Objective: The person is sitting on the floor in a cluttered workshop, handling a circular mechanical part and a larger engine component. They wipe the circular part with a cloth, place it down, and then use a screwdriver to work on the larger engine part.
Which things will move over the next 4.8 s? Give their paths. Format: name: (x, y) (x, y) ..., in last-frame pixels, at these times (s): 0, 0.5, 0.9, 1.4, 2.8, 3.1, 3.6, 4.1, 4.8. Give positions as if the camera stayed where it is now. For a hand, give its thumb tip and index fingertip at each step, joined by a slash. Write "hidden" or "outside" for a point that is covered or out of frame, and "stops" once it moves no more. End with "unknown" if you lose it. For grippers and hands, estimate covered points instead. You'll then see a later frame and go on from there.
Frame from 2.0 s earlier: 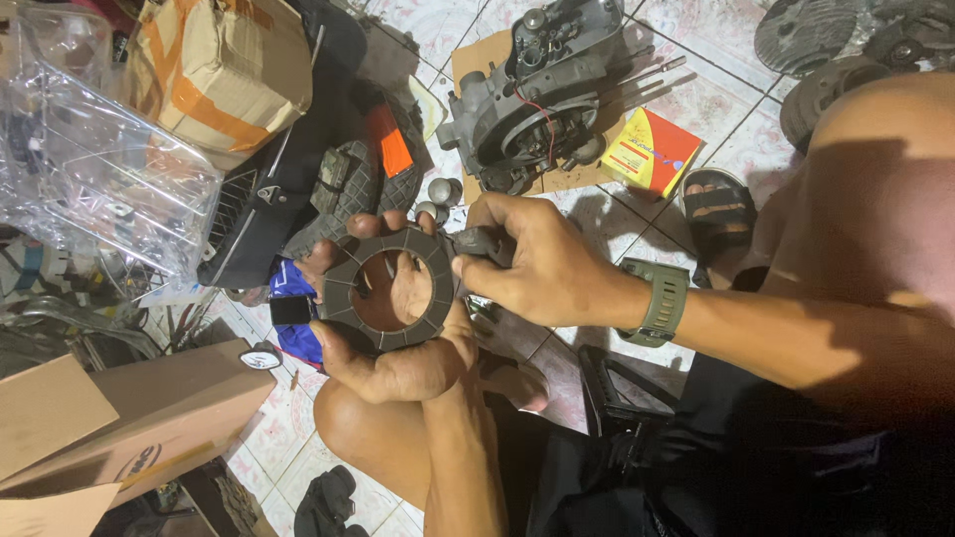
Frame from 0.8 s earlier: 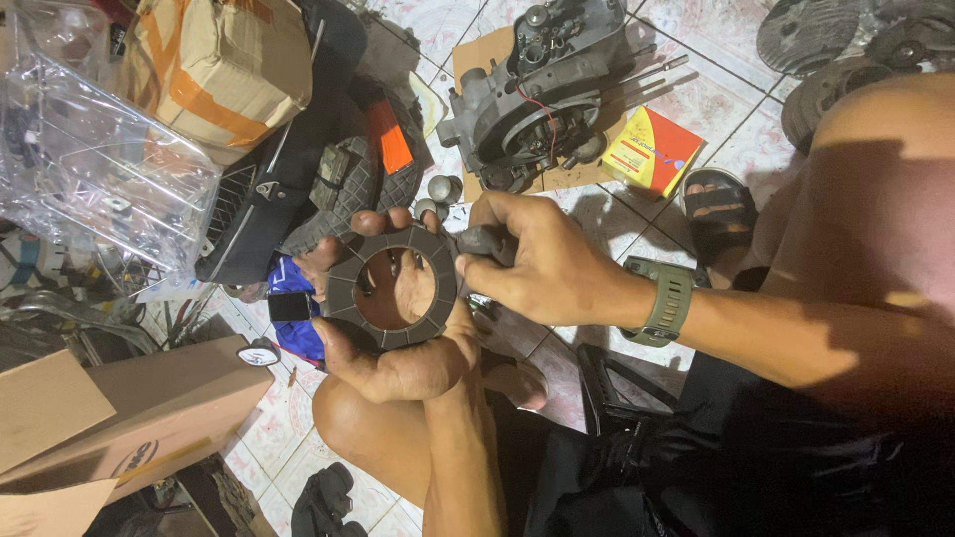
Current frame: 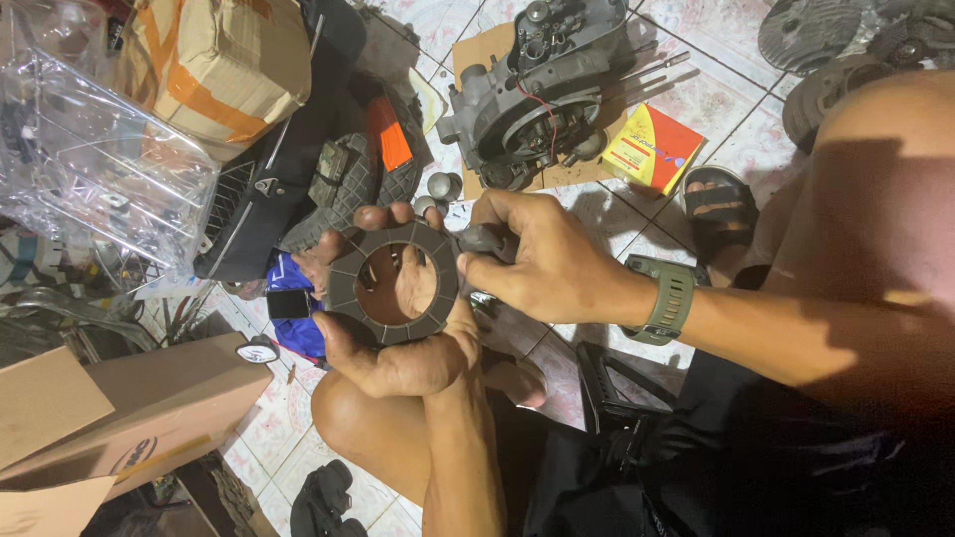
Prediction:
right hand: (468, 264)/(489, 263) (466, 264)/(474, 258) (470, 271)/(491, 270) (469, 264)/(482, 260) (471, 262)/(468, 254) (471, 267)/(496, 262) (466, 260)/(481, 256) (471, 265)/(497, 264) (465, 260)/(492, 255)

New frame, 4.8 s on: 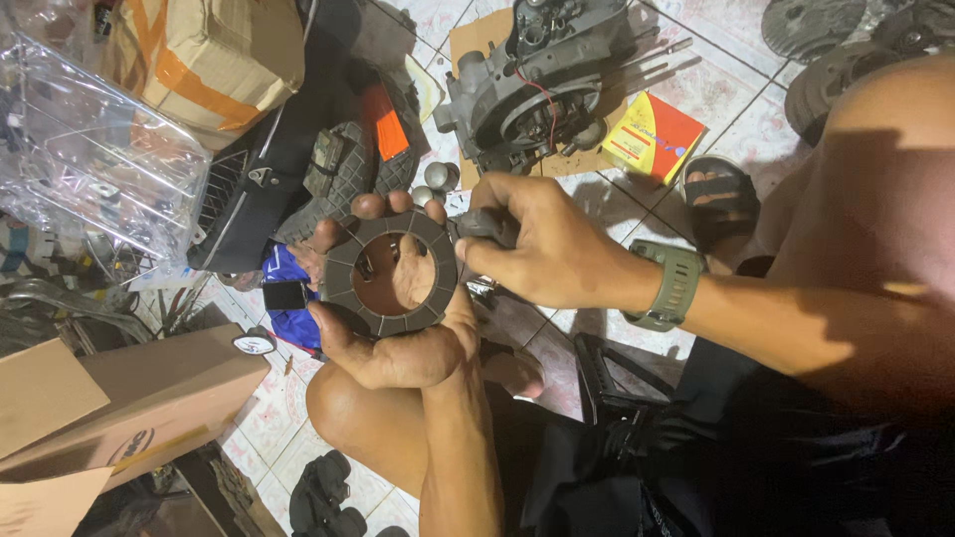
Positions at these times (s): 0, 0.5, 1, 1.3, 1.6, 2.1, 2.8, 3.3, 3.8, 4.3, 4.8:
right hand: (463, 250)/(490, 246) (467, 256)/(490, 255) (471, 257)/(493, 253) (469, 257)/(496, 253) (470, 256)/(493, 251) (465, 252)/(472, 245) (468, 251)/(491, 250) (467, 253)/(470, 247) (469, 257)/(492, 253) (473, 258)/(499, 251) (469, 251)/(487, 250)

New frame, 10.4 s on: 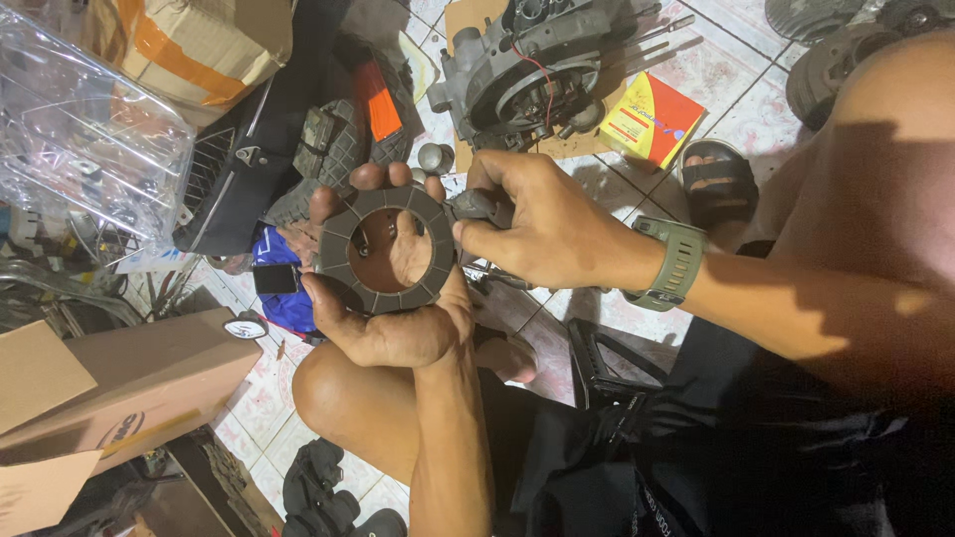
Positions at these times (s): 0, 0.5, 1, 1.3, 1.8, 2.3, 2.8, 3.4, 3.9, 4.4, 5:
ring-shaped clutch friction plate: (388, 251) (388, 252) (387, 251) (387, 251) (387, 251) (387, 249) (388, 250) (390, 250) (389, 248) (390, 237) (389, 231)
dark metal hand tool: (477, 206) (480, 212) (479, 212) (478, 211) (478, 211) (478, 208) (478, 206) (480, 206) (480, 205) (481, 188) (485, 150)
left hand: (309, 288)/(325, 202) (310, 291)/(329, 203) (310, 290)/(329, 205) (310, 291)/(329, 207) (310, 291)/(329, 203) (311, 287)/(330, 203) (310, 288)/(329, 203) (314, 288)/(332, 202) (315, 285)/(329, 202) (309, 276)/(320, 177) (292, 276)/(317, 175)
right hand: (465, 230)/(486, 225) (465, 237)/(492, 232) (467, 238)/(490, 234) (466, 239)/(489, 231) (466, 237)/(492, 229) (466, 234)/(467, 231) (465, 233)/(491, 225) (464, 233)/(485, 222) (463, 232)/(451, 217) (465, 216)/(483, 208) (462, 178)/(468, 170)

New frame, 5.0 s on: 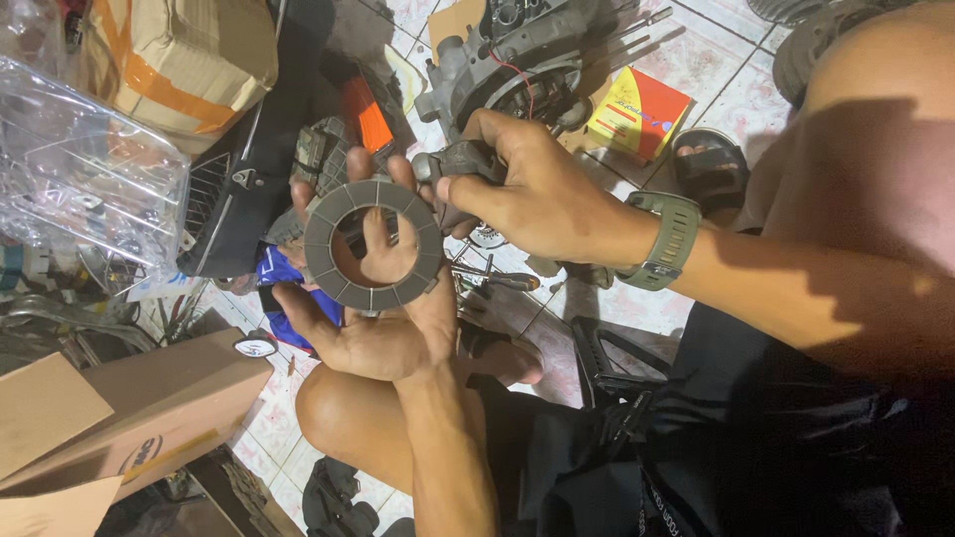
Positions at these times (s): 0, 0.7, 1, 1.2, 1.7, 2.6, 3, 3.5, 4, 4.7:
ring-shaped clutch friction plate: (373, 246) (361, 223) stops
dark metal hand tool: (460, 161) (468, 190) (462, 181) (459, 187) (457, 197) (455, 195) (454, 194) (451, 206) stops
left hand: (279, 297)/(300, 197) (279, 260)/(294, 175) (283, 263)/(282, 186) (291, 263)/(288, 198) (302, 267)/(302, 218) (308, 277)/(304, 222) (305, 278)/(301, 221) (311, 279)/(306, 215) (304, 280)/(297, 223) (304, 280)/(296, 214)
right hand: (439, 190)/(445, 181) (452, 226)/(448, 214) (446, 222)/(453, 218) (444, 225)/(444, 222) (441, 235)/(464, 232) (439, 227)/(460, 227) (440, 225)/(464, 222) (437, 237)/(467, 233) (438, 230)/(454, 227) (437, 234)/(457, 228)

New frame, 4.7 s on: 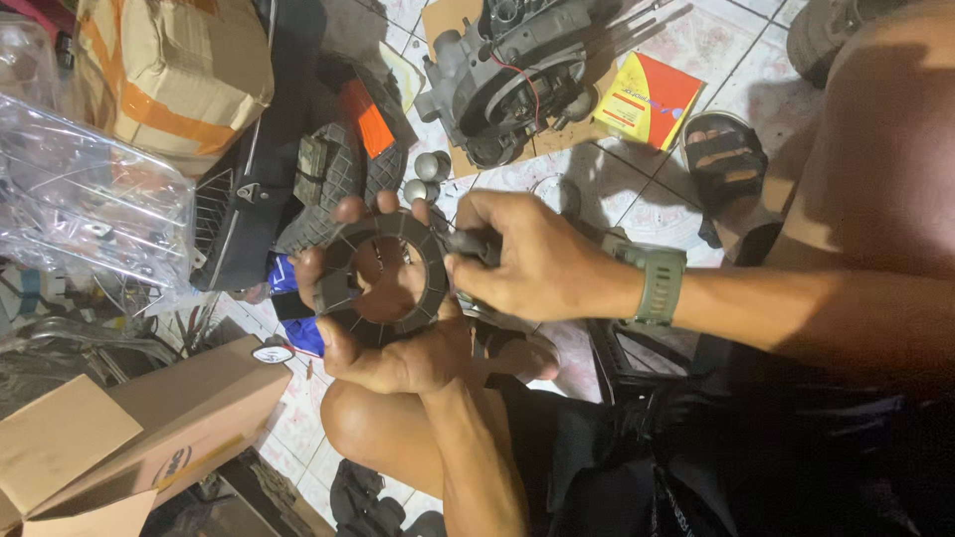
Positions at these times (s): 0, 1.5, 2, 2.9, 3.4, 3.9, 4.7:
ring-shaped clutch friction plate: (382, 277) (355, 312) (371, 305) (366, 295) (404, 254) (478, 245) (426, 237)
dark metal hand tool: (472, 242) (531, 231) (464, 244) hidden hidden hidden hidden
dirty olive-brown cloth: (613, 240) (613, 240) (594, 245) (508, 168) (469, 169) (510, 131) (491, 107)
left hand: (328, 335)/(316, 267) (280, 348)/(304, 269) (299, 334)/(327, 257) (327, 300)/(338, 227) (378, 265)/(420, 215) (524, 275)/(537, 272) (408, 297)/(438, 298)
right hand: (455, 267)/(476, 261) (594, 207)/(595, 198) (579, 263)/(593, 249) (506, 243)/(500, 188) (463, 320)/(446, 262) (448, 264)/(472, 251) (409, 151)/(449, 169)

